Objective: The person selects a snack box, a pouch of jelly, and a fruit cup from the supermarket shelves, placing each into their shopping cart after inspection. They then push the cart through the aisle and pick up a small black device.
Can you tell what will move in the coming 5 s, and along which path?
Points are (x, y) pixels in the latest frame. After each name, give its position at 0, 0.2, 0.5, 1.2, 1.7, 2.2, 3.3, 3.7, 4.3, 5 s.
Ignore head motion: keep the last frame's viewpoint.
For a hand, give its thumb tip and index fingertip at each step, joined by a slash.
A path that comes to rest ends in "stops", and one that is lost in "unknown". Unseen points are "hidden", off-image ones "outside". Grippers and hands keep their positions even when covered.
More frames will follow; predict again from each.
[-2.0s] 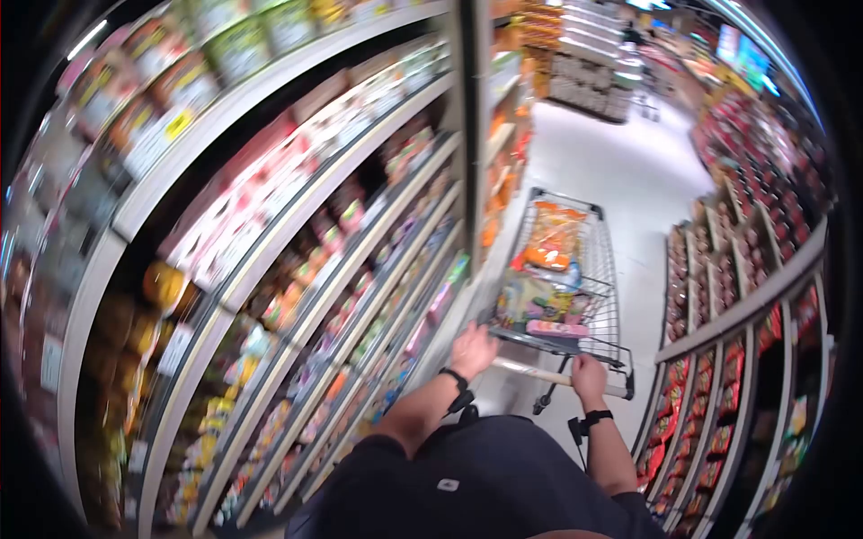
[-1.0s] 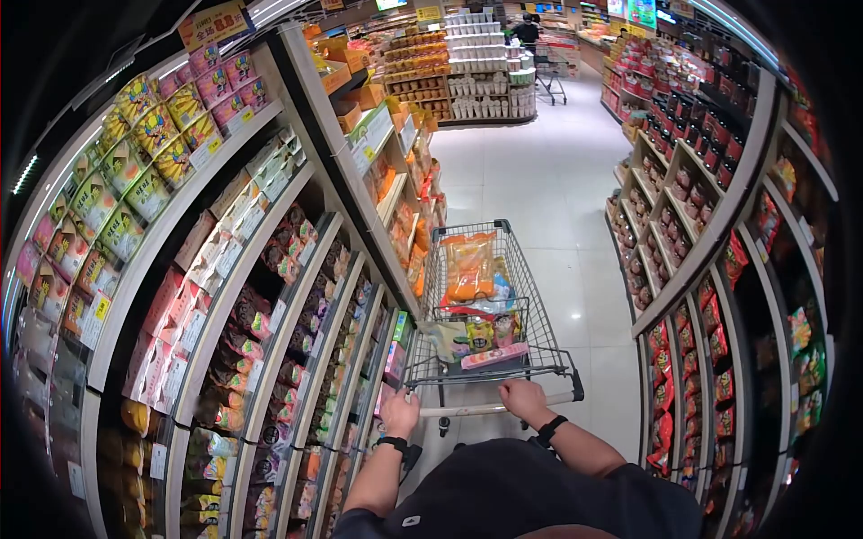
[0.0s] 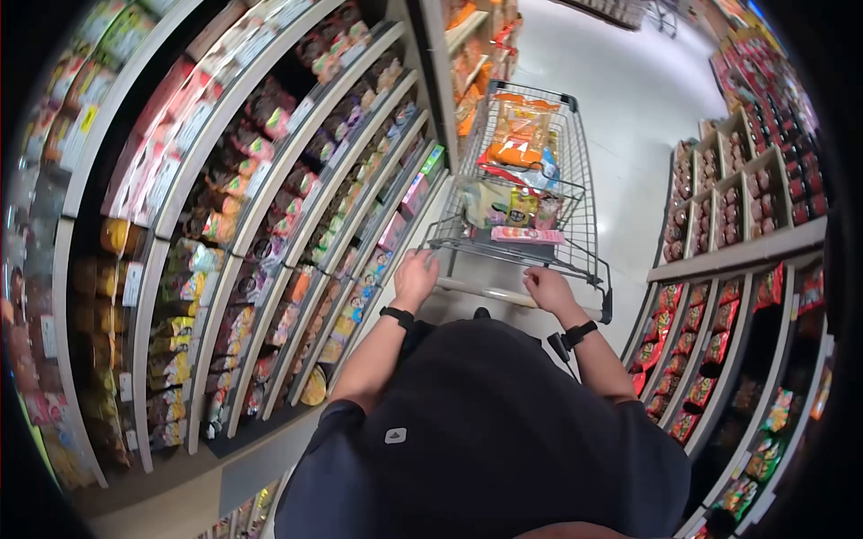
yellow fruit jelly cup: (85, 276) (85, 276) (85, 276) (85, 276) (91, 275) (97, 263) (317, 260) (432, 290) (551, 257) (528, 257)
left hand: (435, 262)/(428, 250) (418, 268)/(408, 249) (350, 310)/(346, 307) (330, 388)/(337, 398) (338, 383)/(344, 388) (336, 385)/(341, 393) (298, 316)/(302, 313) (331, 286)/(335, 276) (350, 295)/(352, 293) (338, 299)/(343, 301)
right hand: (527, 280)/(528, 276) (518, 281)/(519, 272) (421, 250)/(419, 237) (100, 305)/(81, 299) (99, 302)/(98, 266) (105, 280)/(113, 260) (315, 274)/(339, 242) (422, 293)/(459, 273) (536, 259)/(565, 245) (525, 263)/(538, 252)

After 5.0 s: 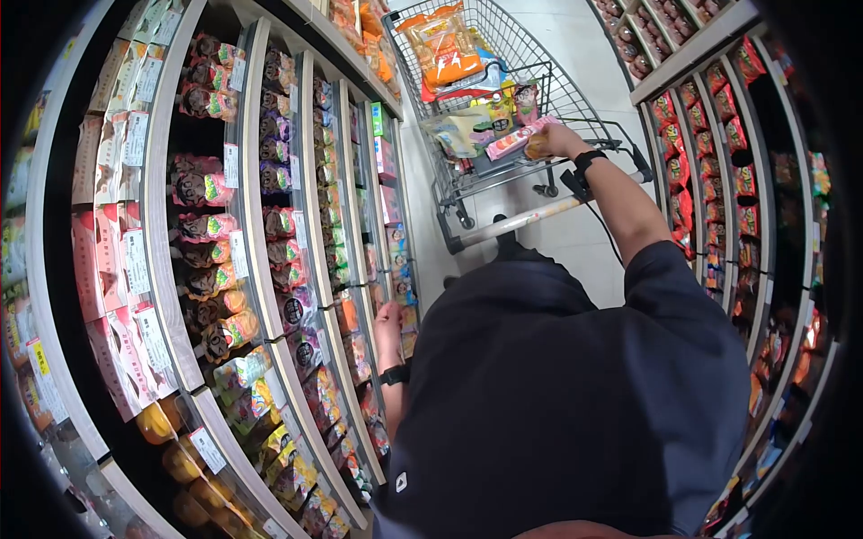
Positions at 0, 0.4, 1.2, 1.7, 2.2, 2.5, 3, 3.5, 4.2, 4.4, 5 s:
wire shopping cart: (485, 105) (485, 105) (486, 100) (485, 98) (490, 95) (491, 97) (479, 110) (399, 197) stops
yellow fruit jelly cup: (538, 144) (539, 147) (539, 144) (538, 140) (540, 91) (504, 133) (471, 163) (378, 287) (294, 436) (290, 445) (280, 442)
left hand: (394, 302)/(398, 300) (395, 287)/(397, 285) (462, 207)/(428, 179) (453, 208)/(427, 183) (454, 210)/(427, 183) (454, 208)/(426, 184) (449, 211)/(433, 204) (378, 295)/(390, 263) (289, 425)/(300, 398) (286, 437)/(295, 411) (296, 430)/(281, 413)
right hand: (538, 151)/(541, 134) (581, 146)/(586, 134) (537, 150)/(544, 137) (537, 154)/(544, 137) (542, 106)/(547, 88) (506, 152)/(505, 132) (478, 147)/(469, 134) (391, 260)/(371, 224) (306, 424)/(271, 409) (298, 430)/(264, 416) (301, 430)/(257, 415)

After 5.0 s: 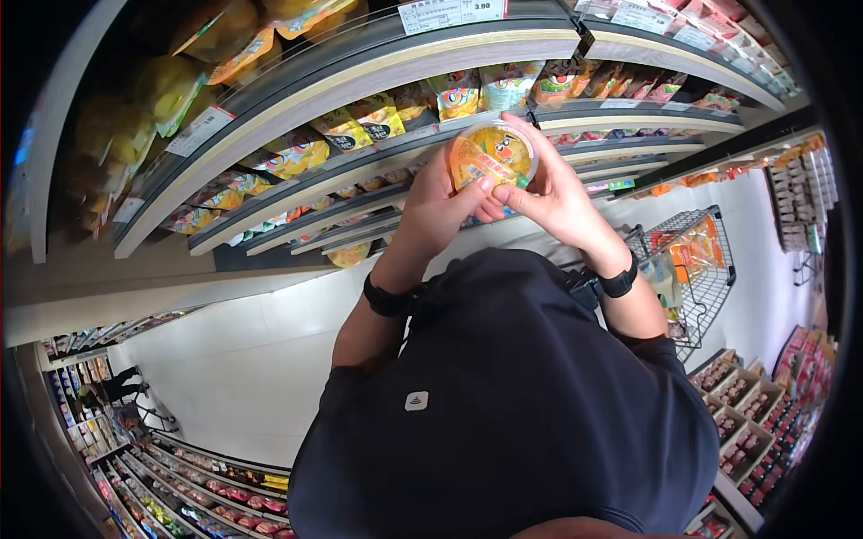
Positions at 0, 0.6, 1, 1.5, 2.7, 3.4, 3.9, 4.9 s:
yellow fruit jelly cup: (491, 159) (467, 155) (434, 175) (452, 136) outside outside outside outside
left hand: (490, 179)/(486, 147) (474, 196)/(439, 128) (466, 229)/(418, 122) (472, 179)/(428, 91) (347, 99)/(336, 85) stops
right hand: (500, 191)/(505, 117) (495, 179)/(491, 115) (457, 247)/(461, 128) (440, 192)/(480, 61) outside outside outside outside

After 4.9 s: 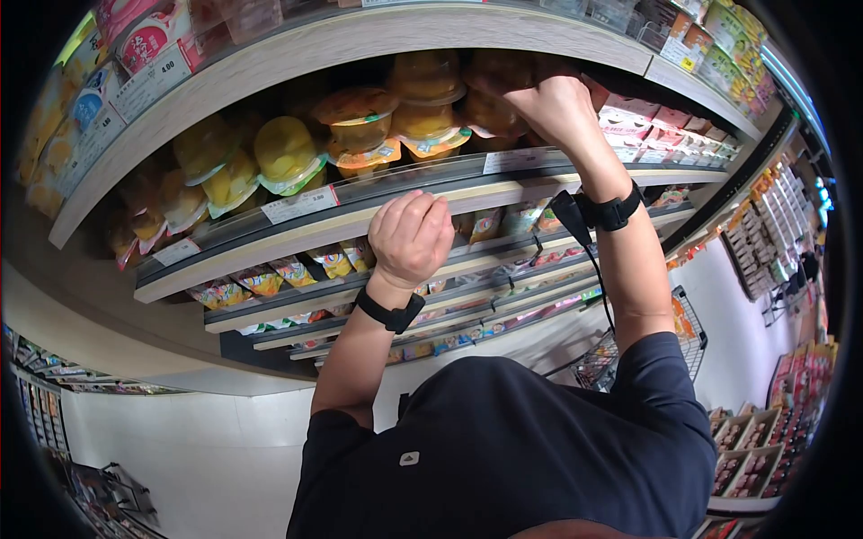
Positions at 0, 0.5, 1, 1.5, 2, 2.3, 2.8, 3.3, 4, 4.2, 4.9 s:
wire shopping cart: (667, 344) (667, 344) (667, 344) (667, 344) (667, 344) (667, 344) (667, 344) (667, 344) (652, 335) (677, 340) (685, 356)
right hand: (489, 83)/(517, 72) (518, 84)/(544, 92) (527, 192)/(530, 178) (503, 210)/(513, 179) (500, 208)/(512, 182) (500, 209)/(510, 180) (522, 216)/(522, 198) (593, 325)/(615, 312) (595, 375)/(614, 371) (600, 411)/(610, 402) (616, 431)/(616, 435)

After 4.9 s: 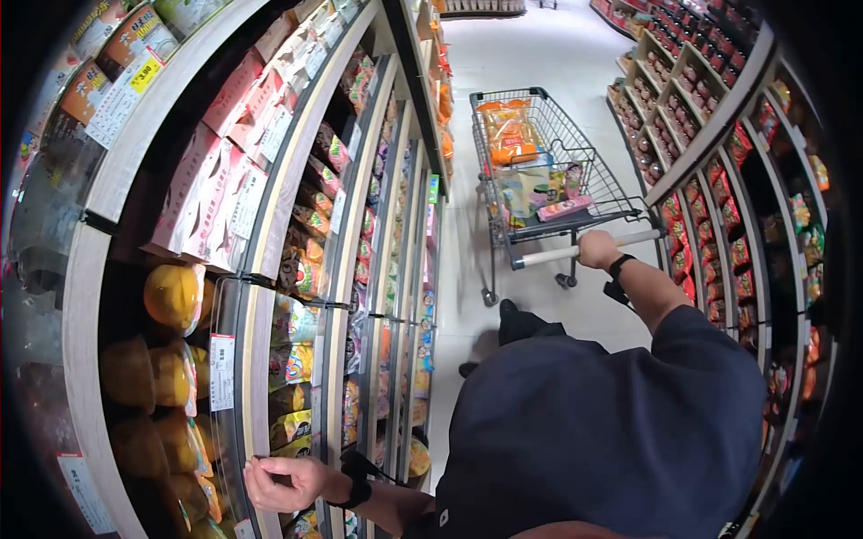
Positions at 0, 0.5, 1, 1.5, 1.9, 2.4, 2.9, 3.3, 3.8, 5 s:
wire shopping cart: (539, 175) (571, 153) (599, 128) (595, 111) (565, 99) (578, 83) (611, 82) (614, 63) (619, 54) (582, 19)
left hand: (255, 464)/(251, 460) (321, 407)/(314, 400) (500, 272)/(485, 261) (531, 194)/(518, 188) (526, 182)/(515, 180) (516, 164)/(504, 160) (505, 142)/(491, 147) (516, 133)/(506, 138) (534, 129)/(526, 133) (544, 88)/(538, 91)
right hand: (581, 255)/(585, 253) (563, 244)/(564, 235) (619, 230)/(622, 228) (617, 215)/(618, 213) (611, 205)/(613, 206) (602, 195)/(603, 194) (582, 179)/(584, 174) (595, 164)/(594, 162) (613, 151)/(612, 152) (607, 109)/(604, 109)

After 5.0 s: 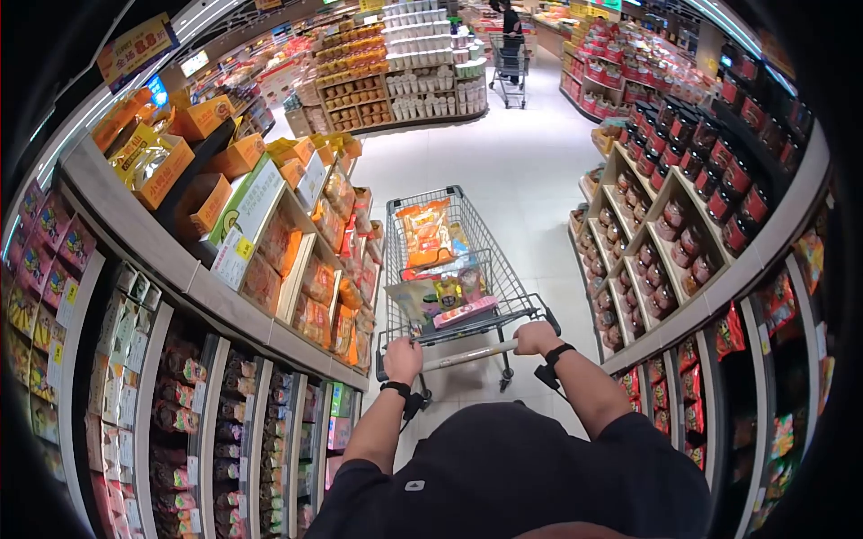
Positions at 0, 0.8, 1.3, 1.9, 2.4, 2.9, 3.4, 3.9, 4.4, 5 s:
wire shopping cart: (445, 276) (458, 263) (463, 261) (454, 280) (442, 308) (425, 338) (413, 351) stops
left hand: (417, 344)/(411, 346) (429, 337)/(423, 337) (427, 334)/(421, 336) (451, 462)/(433, 462) (554, 532)/(552, 532) outside outside outside outside outside
right hand: (518, 352)/(518, 345) (530, 331)/(524, 328) (530, 331)/(524, 329) (528, 354)/(533, 345) (500, 382)/(497, 372) (479, 400)/(476, 393) (474, 409)/(473, 402) (474, 414)/(473, 406) (470, 415)/(470, 406) (468, 417)/(467, 409)

